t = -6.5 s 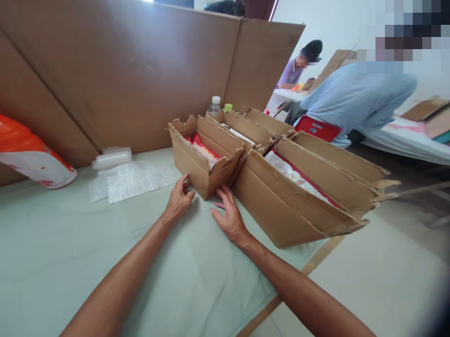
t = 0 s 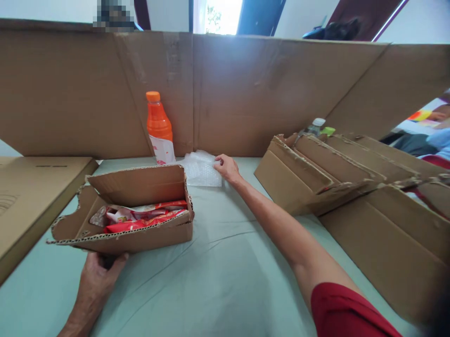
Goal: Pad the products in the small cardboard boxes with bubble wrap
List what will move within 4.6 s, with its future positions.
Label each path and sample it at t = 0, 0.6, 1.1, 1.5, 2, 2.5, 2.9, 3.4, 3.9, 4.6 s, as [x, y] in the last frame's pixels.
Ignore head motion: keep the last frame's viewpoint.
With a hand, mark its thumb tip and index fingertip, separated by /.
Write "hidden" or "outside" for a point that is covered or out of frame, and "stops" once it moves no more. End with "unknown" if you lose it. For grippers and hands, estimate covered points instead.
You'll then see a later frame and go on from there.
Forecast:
small open cardboard box of red snack packets: hidden [134, 214] [130, 221] [133, 218] [139, 214] [149, 221] [128, 210] [125, 209] [128, 215] [128, 215]
strip of clear bubble wrap: [202, 172] [225, 223] [228, 258] [229, 251] [229, 251] [229, 251] [229, 251] [229, 251] [222, 258] [227, 272]
right hand: [215, 165]/[214, 161] [251, 238]/[242, 218] [251, 302]/[242, 290] [259, 295]/[250, 281] [190, 244]/[186, 217] [198, 250]/[193, 230] [186, 240]/[182, 212] [257, 311]/[237, 289] [245, 306]/[235, 302] outside/[237, 327]

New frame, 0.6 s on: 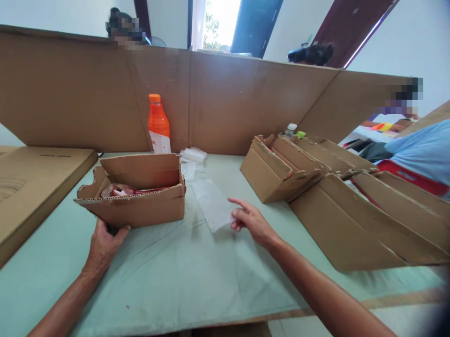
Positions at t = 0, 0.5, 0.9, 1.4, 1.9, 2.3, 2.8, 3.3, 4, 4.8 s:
small open cardboard box of red snack packets: [137, 195] [136, 196] [138, 194] [142, 193] [150, 199] [134, 189] [131, 189] [136, 189] stops
strip of clear bubble wrap: [213, 204] [214, 228] [215, 224] [215, 224] [215, 224] [215, 224] [215, 224] [209, 230] [212, 240] [211, 250]
left hand: [130, 223]/[115, 216] [126, 251]/[95, 226] [118, 223]/[96, 205] [127, 221]/[116, 214] [130, 233]/[123, 238] [128, 222]/[116, 217] [120, 225]/[98, 211] [195, 286]/[202, 258] [202, 257]/[198, 230] [201, 260]/[204, 241]
right hand: [231, 211]/[226, 199] [228, 253]/[223, 250] [235, 250]/[229, 244] [184, 219]/[181, 198] [190, 223]/[186, 207] [181, 216]/[177, 194] [233, 263]/[219, 249] [225, 260]/[218, 259] [228, 285]/[217, 272] [226, 278]/[219, 268]

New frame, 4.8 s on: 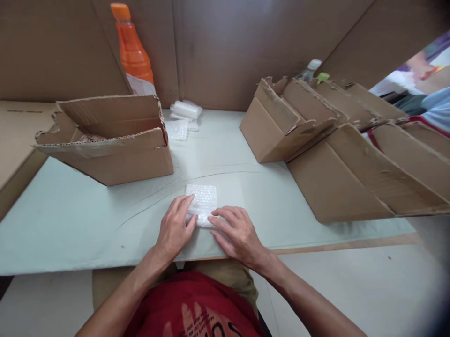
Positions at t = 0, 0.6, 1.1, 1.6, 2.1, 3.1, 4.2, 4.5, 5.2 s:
small open cardboard box of red snack packets: [112, 143] [112, 143] [112, 143] [112, 143] [112, 143] [112, 143] [182, 176] [178, 185] [326, 192]
strip of clear bubble wrap: [201, 204] [199, 218] [191, 214] [197, 228] [183, 229] [131, 136] [189, 168] stops
left hand: [191, 212]/[194, 197] [186, 220]/[189, 205] [185, 222]/[171, 202] [187, 231]/[183, 207] [174, 220]/[177, 216] [163, 198]/[171, 194] [145, 183]/[141, 170] [136, 197]/[130, 190] [279, 220]/[275, 187]
right hand: [213, 226]/[207, 218] [209, 230]/[204, 221] [206, 223]/[196, 220] [200, 239]/[198, 210] [189, 243]/[182, 220] [142, 134]/[144, 139] [217, 202]/[219, 191] [210, 233]/[235, 176] [311, 227]/[377, 224]

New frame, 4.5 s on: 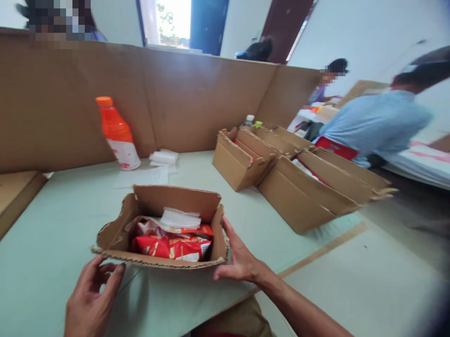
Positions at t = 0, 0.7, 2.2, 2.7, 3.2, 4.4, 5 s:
small open cardboard box of red snack packets: [169, 234] [285, 212] [281, 204] stops
strip of clear bubble wrap: [180, 219] [180, 219] [305, 201] [292, 196] hidden [145, 170] [139, 159]
left hand: [125, 260]/[115, 251] [264, 244]/[253, 213] [256, 252]/[260, 243] [257, 252]/[259, 244] [254, 249]/[258, 241] [149, 179]/[138, 169] [154, 165]/[147, 156]
right hand: [208, 279]/[218, 213] [289, 244]/[328, 229] [298, 190]/[290, 187] [286, 197]/[281, 189] [282, 192]/[282, 194] [244, 142]/[245, 142] [165, 135]/[164, 132]

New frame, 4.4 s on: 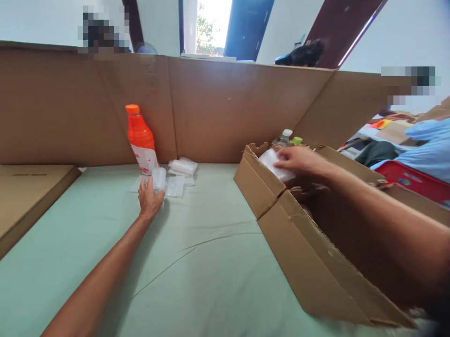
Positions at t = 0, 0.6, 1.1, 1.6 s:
strip of clear bubble wrap: [159, 179] [154, 167] [171, 183] [180, 185]
left hand: [161, 189]/[152, 177] [168, 175]/[163, 164] [177, 183]/[177, 175] [214, 193]/[212, 187]
right hand: [273, 164]/[274, 164] [181, 147]/[182, 144] [396, 189]/[392, 189] [379, 248]/[372, 249]

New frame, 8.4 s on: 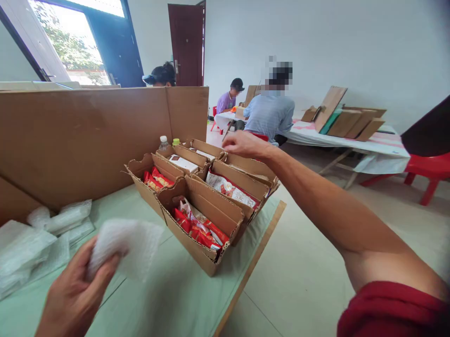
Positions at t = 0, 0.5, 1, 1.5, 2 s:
loosely folded piece of bubble wrap: [127, 248] [66, 326] outside outside outside
folded piece of bubble wrap: hidden hidden [127, 173] [13, 238] [17, 240]
left hand: [116, 255]/[111, 235] outside/[41, 322] outside outside outside

